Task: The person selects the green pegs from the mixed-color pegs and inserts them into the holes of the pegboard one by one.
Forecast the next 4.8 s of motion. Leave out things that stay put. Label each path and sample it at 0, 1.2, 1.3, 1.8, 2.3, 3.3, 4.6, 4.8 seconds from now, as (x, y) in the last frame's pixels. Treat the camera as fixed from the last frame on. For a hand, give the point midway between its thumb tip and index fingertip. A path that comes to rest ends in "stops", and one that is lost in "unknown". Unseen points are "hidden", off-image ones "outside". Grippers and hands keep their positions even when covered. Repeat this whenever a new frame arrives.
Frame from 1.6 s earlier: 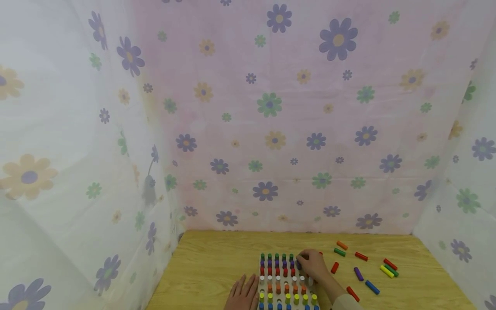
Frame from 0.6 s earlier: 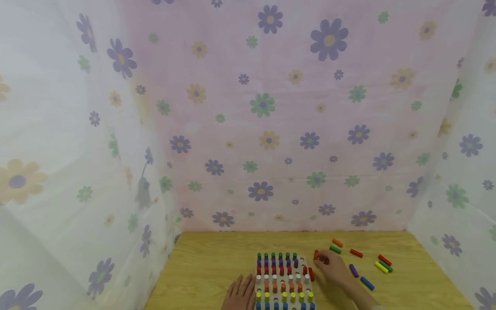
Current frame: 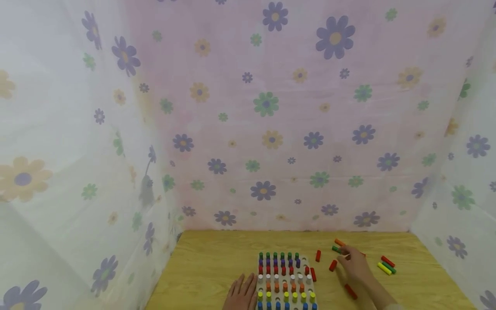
green peg: (336, 249) (334, 252) (334, 252) (334, 253) (338, 250) (329, 253) (311, 255) (309, 256)
right hand: (333, 253) (330, 253) (331, 255) (331, 258) (334, 253) (323, 252) (307, 255) (306, 255)

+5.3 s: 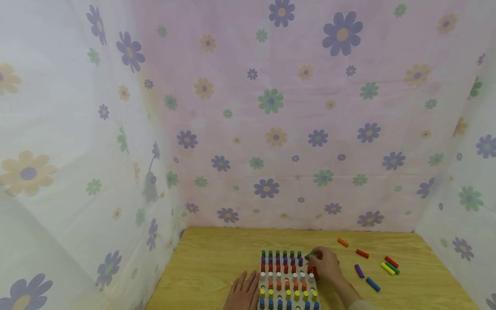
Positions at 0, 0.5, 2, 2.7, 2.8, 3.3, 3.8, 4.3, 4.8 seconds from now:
right hand: (305, 256) (303, 255) (334, 255) (371, 258) (378, 259) (393, 264) (396, 267) (395, 270) (391, 274)

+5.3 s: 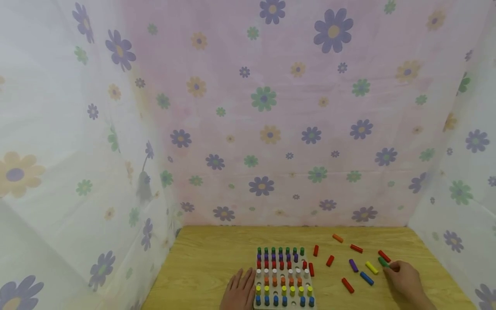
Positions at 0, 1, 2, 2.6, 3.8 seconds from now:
green peg: (384, 263) (355, 260) (327, 255) (313, 255) (305, 257)
right hand: (382, 269) (353, 262) (323, 255) (310, 255) (301, 255)

